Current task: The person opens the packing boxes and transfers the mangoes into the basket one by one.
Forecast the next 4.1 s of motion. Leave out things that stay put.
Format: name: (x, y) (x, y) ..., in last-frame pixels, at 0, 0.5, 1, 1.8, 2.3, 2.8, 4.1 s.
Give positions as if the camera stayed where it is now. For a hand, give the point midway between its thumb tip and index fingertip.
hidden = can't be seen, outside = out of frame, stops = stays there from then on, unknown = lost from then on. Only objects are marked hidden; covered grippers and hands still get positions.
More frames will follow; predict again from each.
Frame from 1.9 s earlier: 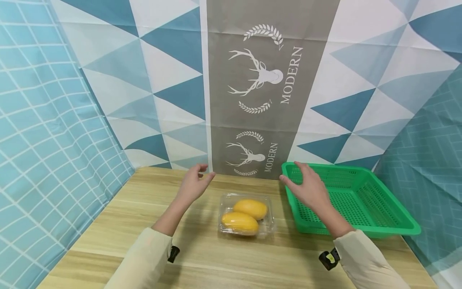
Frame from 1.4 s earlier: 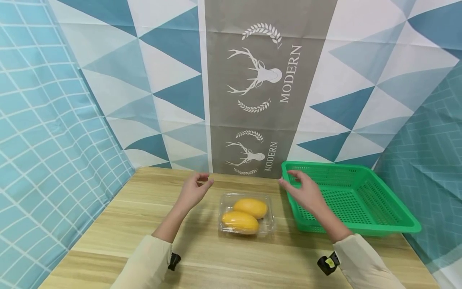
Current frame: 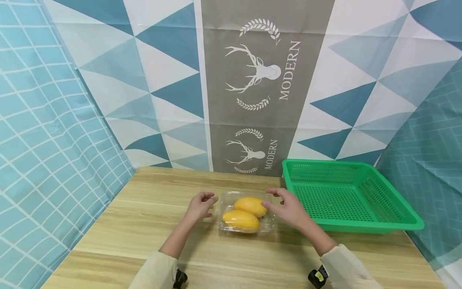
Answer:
left hand: (210, 197) (213, 201) (214, 204) (215, 207) stops
right hand: (260, 198) (253, 203) (239, 210) (226, 217) (222, 221) stops

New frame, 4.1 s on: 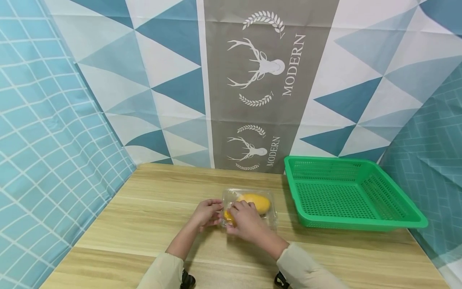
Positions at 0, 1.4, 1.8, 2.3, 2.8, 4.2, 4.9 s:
right hand: (223, 221) (225, 220) (225, 221) (234, 219) (255, 217) (260, 219) (260, 220)

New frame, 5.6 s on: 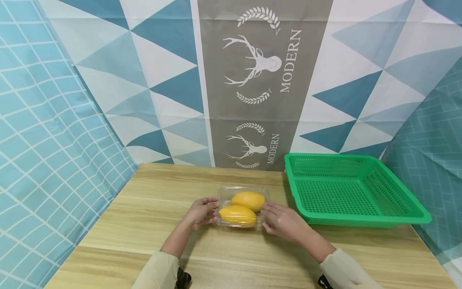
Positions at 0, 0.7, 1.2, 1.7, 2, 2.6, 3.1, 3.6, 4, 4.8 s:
left hand: (214, 204) (212, 200) (210, 190) (208, 186) (210, 182) (210, 178) (211, 179) stops
right hand: (260, 220) (266, 207) (265, 196) (265, 184) (265, 178) (264, 176) (264, 174) (263, 173) (263, 176) (263, 180)

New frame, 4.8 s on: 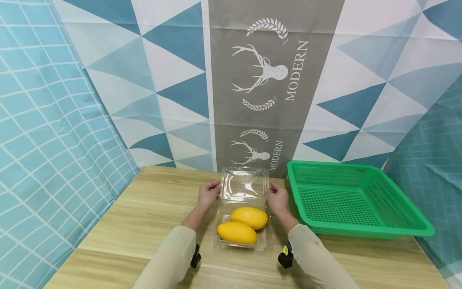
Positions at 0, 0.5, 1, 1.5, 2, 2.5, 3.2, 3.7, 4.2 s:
left hand: (216, 185) (217, 186) (217, 188) (218, 189) (217, 191) (218, 192) (217, 193) (213, 196) (214, 199)
right hand: (266, 186) (265, 188) (265, 189) (265, 191) (265, 194) (265, 195) stops

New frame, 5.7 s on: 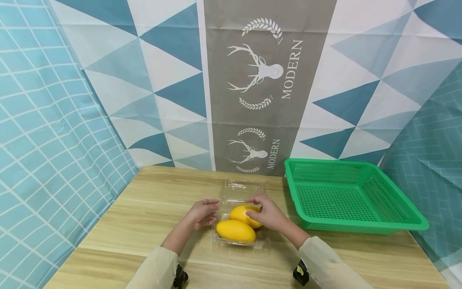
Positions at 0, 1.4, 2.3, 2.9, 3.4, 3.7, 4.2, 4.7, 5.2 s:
yellow mango: (247, 215) (245, 216) (244, 214) (244, 211) (242, 214) (241, 213) (242, 211) (245, 207) (249, 202)
right hand: (242, 210) (240, 220) (240, 217) (240, 214) (236, 216) (235, 215) (236, 213) (239, 210) (242, 204)

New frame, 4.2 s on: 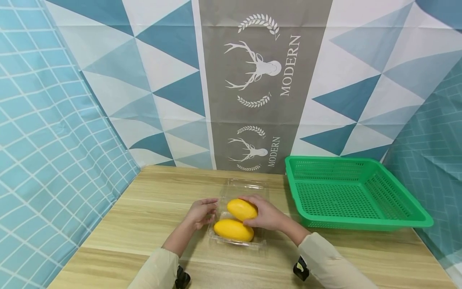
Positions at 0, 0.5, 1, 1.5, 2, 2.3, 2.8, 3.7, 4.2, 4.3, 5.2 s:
yellow mango: (243, 210) (245, 206) (249, 201) (254, 198) (260, 194) (263, 191) (268, 188) (278, 184) (286, 180) (287, 180) (297, 181)
right hand: (236, 212) (239, 209) (242, 202) (249, 199) (254, 195) (257, 193) (261, 189) (273, 185) (282, 181) (283, 180) (294, 180)

